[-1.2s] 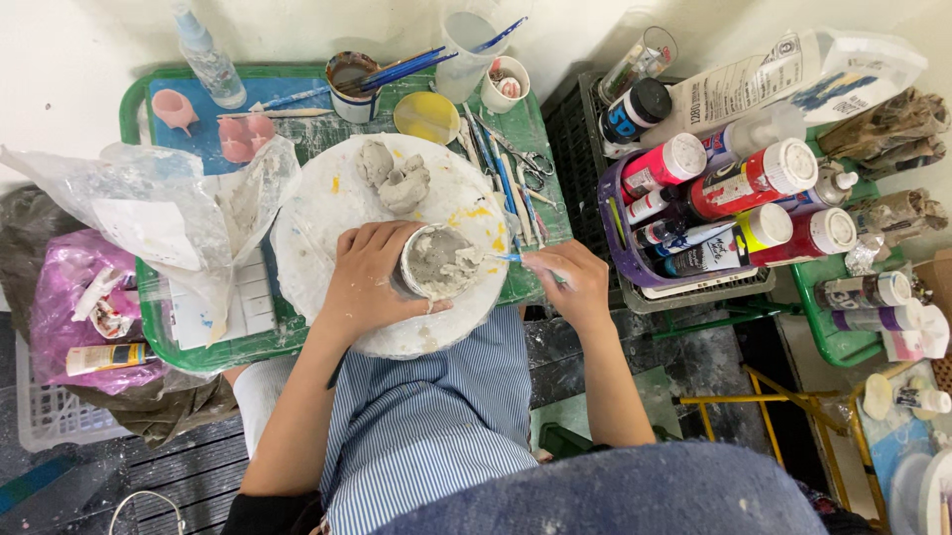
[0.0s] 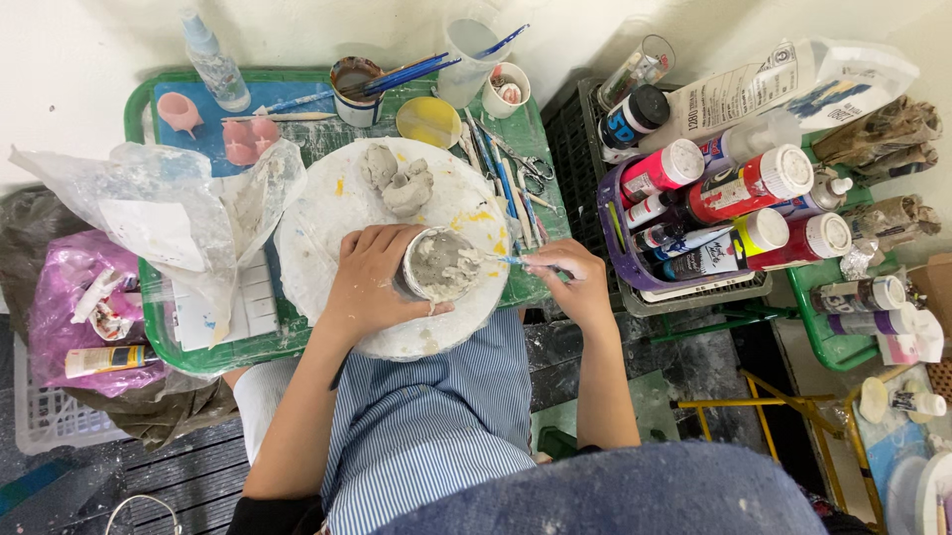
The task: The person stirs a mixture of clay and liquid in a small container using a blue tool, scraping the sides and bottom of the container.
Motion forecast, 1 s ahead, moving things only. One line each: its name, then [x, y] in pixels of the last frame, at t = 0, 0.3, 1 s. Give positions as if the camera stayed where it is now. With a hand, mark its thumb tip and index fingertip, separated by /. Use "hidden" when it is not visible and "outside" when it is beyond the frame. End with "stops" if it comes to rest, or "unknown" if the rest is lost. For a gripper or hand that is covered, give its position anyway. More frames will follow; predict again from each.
blue sculpting tool: [521, 262] [544, 261] [513, 220]
left hand: [454, 312]/[428, 226] [448, 311]/[425, 231] [428, 214]/[417, 165]
right hand: [531, 267]/[530, 257] [549, 265]/[549, 258] [517, 227]/[516, 215]

